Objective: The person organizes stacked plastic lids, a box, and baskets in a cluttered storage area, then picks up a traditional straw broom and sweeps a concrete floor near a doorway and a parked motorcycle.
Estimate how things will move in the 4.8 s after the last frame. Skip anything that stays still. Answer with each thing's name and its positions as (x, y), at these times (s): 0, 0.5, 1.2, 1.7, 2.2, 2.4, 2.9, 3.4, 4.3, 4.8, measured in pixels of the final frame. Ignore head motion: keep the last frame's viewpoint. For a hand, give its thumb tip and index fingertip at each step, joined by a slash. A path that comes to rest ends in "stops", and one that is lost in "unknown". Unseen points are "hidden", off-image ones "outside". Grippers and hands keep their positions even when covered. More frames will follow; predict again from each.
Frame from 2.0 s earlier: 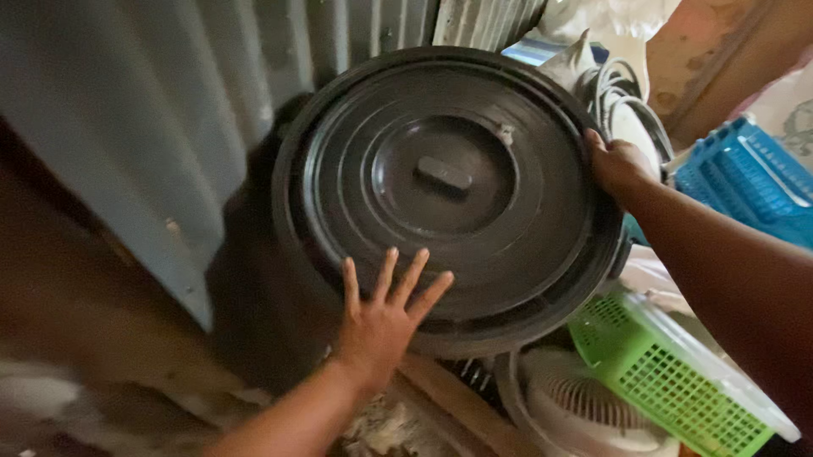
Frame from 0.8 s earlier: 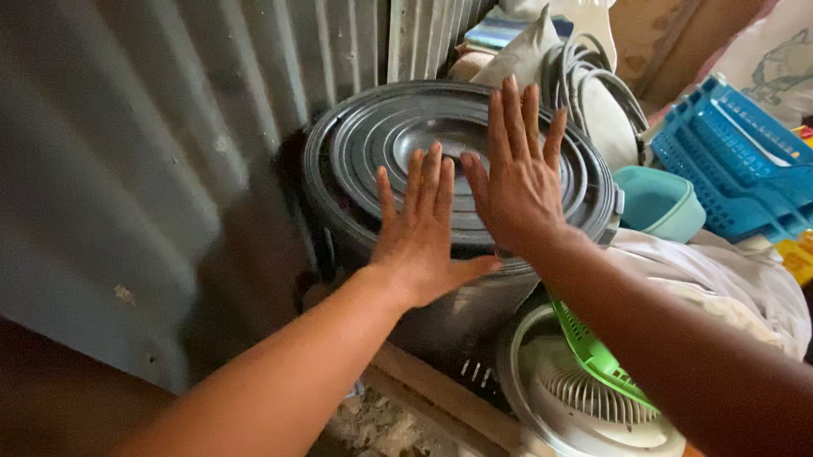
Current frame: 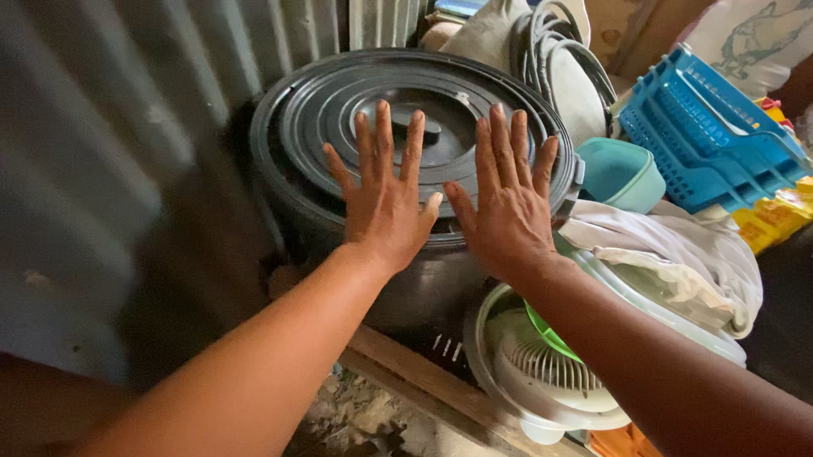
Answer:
left hand: (438, 201)/(418, 114) (450, 195)/(421, 119) (485, 177)/(498, 100) (575, 160)/(590, 95) (779, 234)/outside outside outside outside outside outside
right hand: (450, 191)/(488, 122) (459, 211)/(482, 153) (487, 212)/(502, 150) (566, 199)/(594, 142) (756, 271)/(797, 216) (802, 308)/outside outside outside outside outside

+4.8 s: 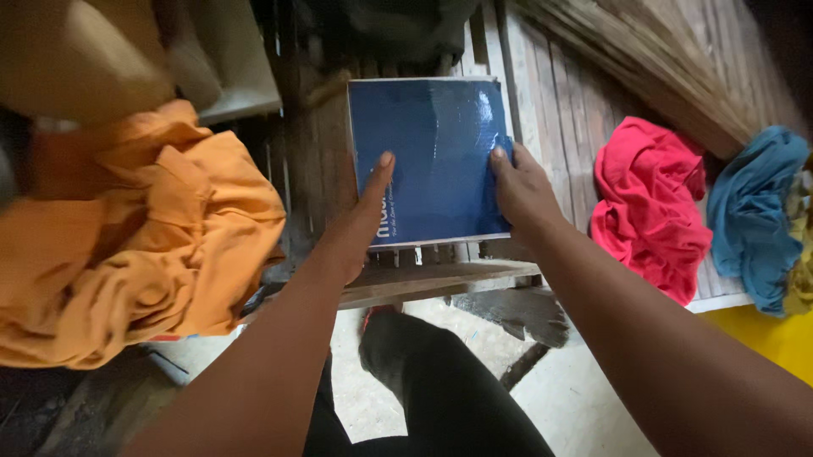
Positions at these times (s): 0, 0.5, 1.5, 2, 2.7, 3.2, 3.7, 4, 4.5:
blue and white cardboard box: (429, 161) outside hidden hidden hidden hidden hidden hidden hidden
left hand: (387, 159)/(372, 168) outside unknown
right hand: (495, 149)/(487, 147) outside unknown

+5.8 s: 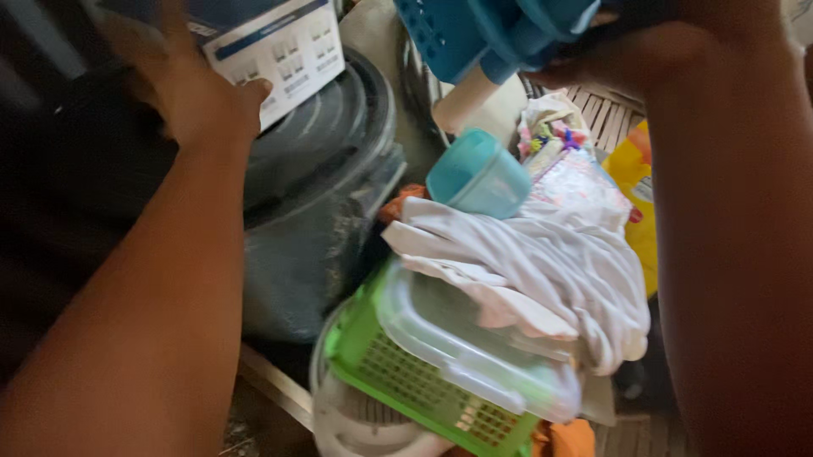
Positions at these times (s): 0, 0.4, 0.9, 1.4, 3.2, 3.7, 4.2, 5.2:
blue and white cardboard box: (241, 57) (226, 50) (215, 59) (160, 80) stops
stack of blue plastic baskets: (489, 32) outside outside outside outside stops
small teal plastic container: (478, 176) (478, 176) (478, 176) hidden (493, 126) outside outside outside
left hand: (258, 95)/(170, 6) (218, 92)/(166, 18) (79, 39)/(62, 2) outside (456, 136)/(461, 56) unknown
right hand: outside outside outside outside (538, 175)/(560, 153) unknown

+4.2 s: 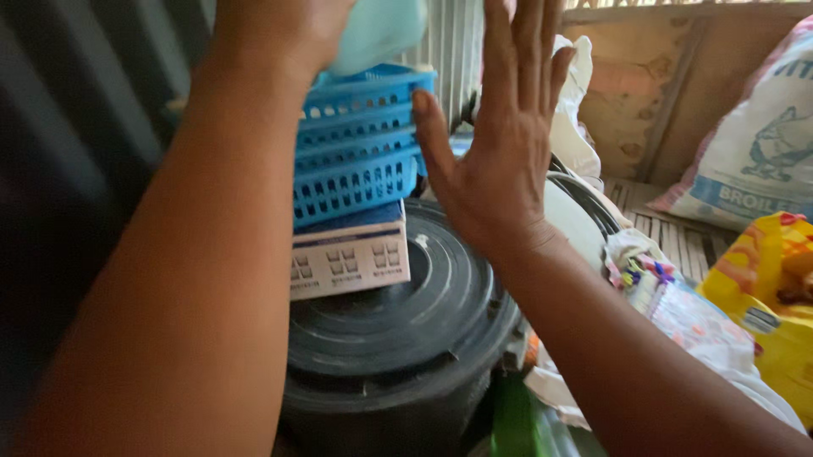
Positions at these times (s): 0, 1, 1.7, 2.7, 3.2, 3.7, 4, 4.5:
small teal plastic container: (379, 32) (331, 93) hidden hidden hidden hidden hidden hidden
white and orange cloth bundle: (686, 374) (686, 374) (686, 374) (694, 420) (729, 301) (721, 303) (713, 312) outside
left hand: (336, 1)/outside (465, 278)/(440, 206) outside/(657, 396) outside/(665, 407) (666, 447)/(594, 365) (675, 350)/(618, 294) (653, 314)/(634, 294) (721, 367)/(712, 349)
right hand: (425, 95)/outside (470, 271)/(508, 202) (670, 447)/(703, 368) (682, 438)/(684, 382) (795, 222)/(772, 219) (756, 265)/(706, 250) (762, 339)/(691, 330) outside

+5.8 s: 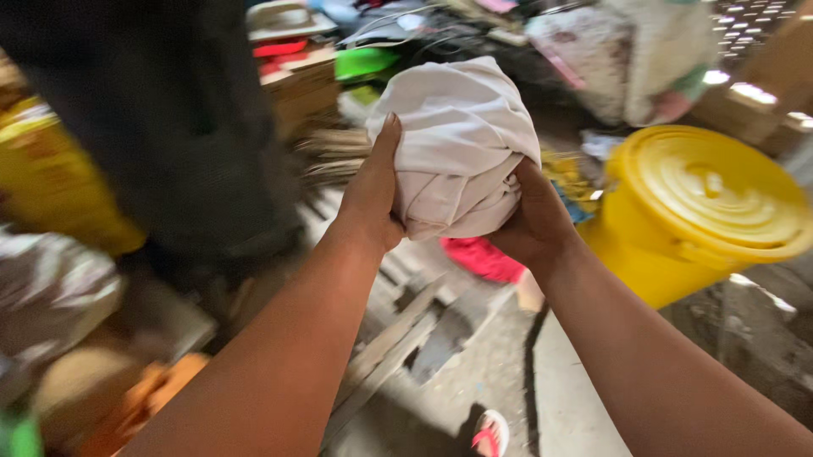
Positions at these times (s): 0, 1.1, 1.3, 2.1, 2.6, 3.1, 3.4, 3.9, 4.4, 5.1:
white and orange cloth bundle: (455, 150) outside outside outside (756, 92) stops
red cloth: (483, 258) (483, 258) (483, 258) (483, 258) (483, 258) (483, 258) (471, 231) (526, 102) (656, 49) (711, 124)
left hand: (392, 120)/(419, 139) (703, 36)/(693, 73) (733, 63)/(698, 42) (708, 53)/(698, 56) (575, 74)/(569, 77) (461, 154)/(454, 158) (455, 181)/(445, 187) (517, 124)/(505, 121) (636, 68)/(609, 59) (612, 75)/(585, 75)
right hand: (508, 144)/(464, 138) (782, 98)/(737, 84) (775, 87)/(735, 71) (759, 144)/(731, 139) (607, 136)/(596, 139) (499, 221)/(492, 223) (477, 220)/(475, 219) (575, 51)/(554, 59) (694, 28)/(652, 36) (675, 65)/(706, 45)

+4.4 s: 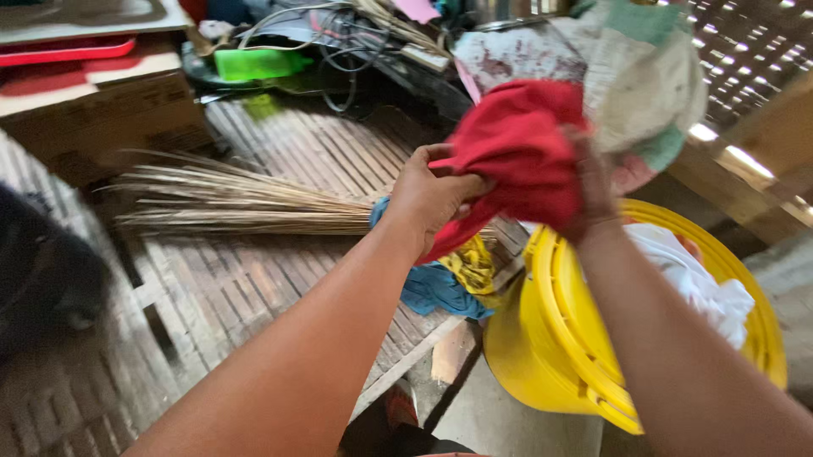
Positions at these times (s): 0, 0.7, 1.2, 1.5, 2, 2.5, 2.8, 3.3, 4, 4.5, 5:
red cloth: (521, 152) (597, 284) hidden hidden hidden hidden hidden hidden hidden hidden hidden
left hand: (484, 180)/(459, 151) (462, 177)/(440, 162) (62, 355)/(34, 352) outside unknown
right hand: (579, 131)/(533, 122) (596, 150)/(647, 125) (192, 168)/(206, 127) outside outside outside outside outside outside unknown

